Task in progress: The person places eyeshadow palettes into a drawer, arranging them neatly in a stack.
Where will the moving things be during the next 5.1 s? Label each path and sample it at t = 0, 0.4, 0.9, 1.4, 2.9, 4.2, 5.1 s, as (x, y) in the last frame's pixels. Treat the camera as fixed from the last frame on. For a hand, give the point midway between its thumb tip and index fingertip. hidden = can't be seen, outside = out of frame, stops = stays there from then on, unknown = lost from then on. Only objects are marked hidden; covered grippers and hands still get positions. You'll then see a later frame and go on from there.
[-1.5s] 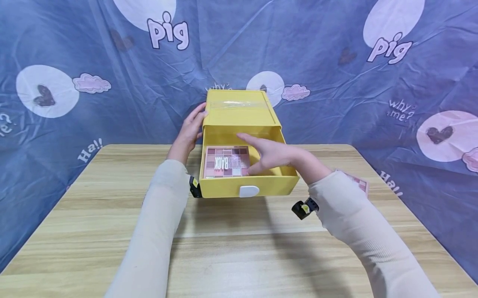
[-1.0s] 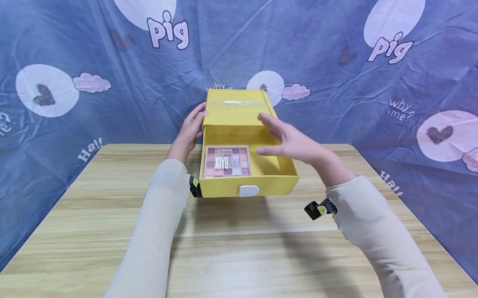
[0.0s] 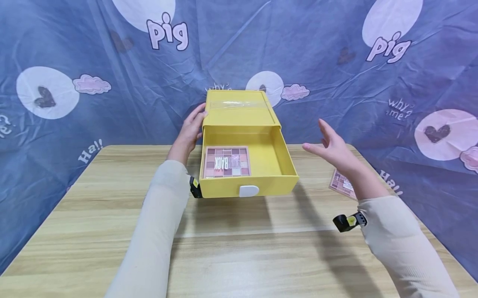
pink eyeshadow palette: (348, 184) (348, 184) (348, 184) (348, 184) (349, 183) (346, 183) (341, 174)
right hand: (319, 131) (339, 143) (351, 161) (358, 174) (355, 188) (354, 191) (351, 180)

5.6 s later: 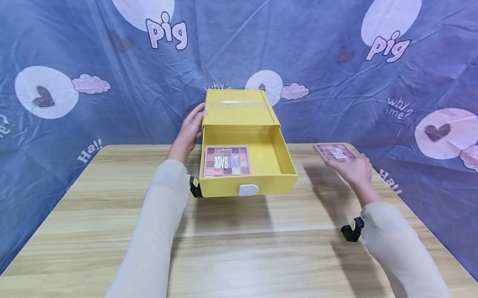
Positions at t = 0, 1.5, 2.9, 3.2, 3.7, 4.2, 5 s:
pink eyeshadow palette: (336, 154) (320, 116) (256, 129) (246, 137) (240, 146) (236, 153) (228, 158)
right hand: (352, 159) (337, 123) (282, 128) (273, 136) (264, 145) (259, 149) (251, 155)

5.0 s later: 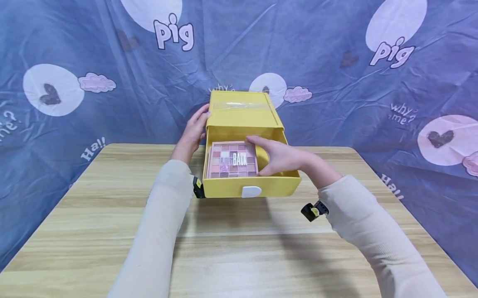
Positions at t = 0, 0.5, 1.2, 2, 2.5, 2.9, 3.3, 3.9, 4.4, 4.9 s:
right hand: (256, 156) (252, 160) (253, 160) (262, 140) (269, 145) (277, 162) (275, 185) (265, 214) (253, 219) (246, 209)

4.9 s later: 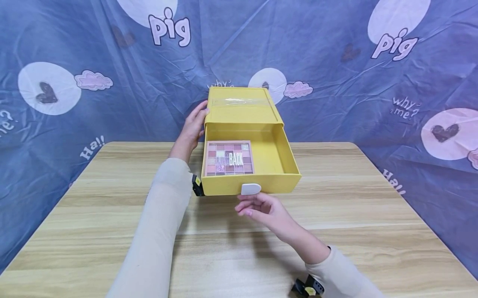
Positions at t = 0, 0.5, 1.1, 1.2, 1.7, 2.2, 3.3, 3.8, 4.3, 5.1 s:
pink eyeshadow palette: (229, 158) (229, 158) (229, 158) (229, 158) (229, 151) (229, 145) (228, 129) (227, 125) hidden hidden
yellow drawer with white tab: (249, 162) (249, 162) (249, 162) (249, 161) (250, 155) (249, 149) (246, 138) (245, 136) stops
right hand: (245, 207) (247, 198) (248, 196) (247, 196) (250, 187) (251, 178) (246, 155) (244, 149) (243, 144) (242, 142)

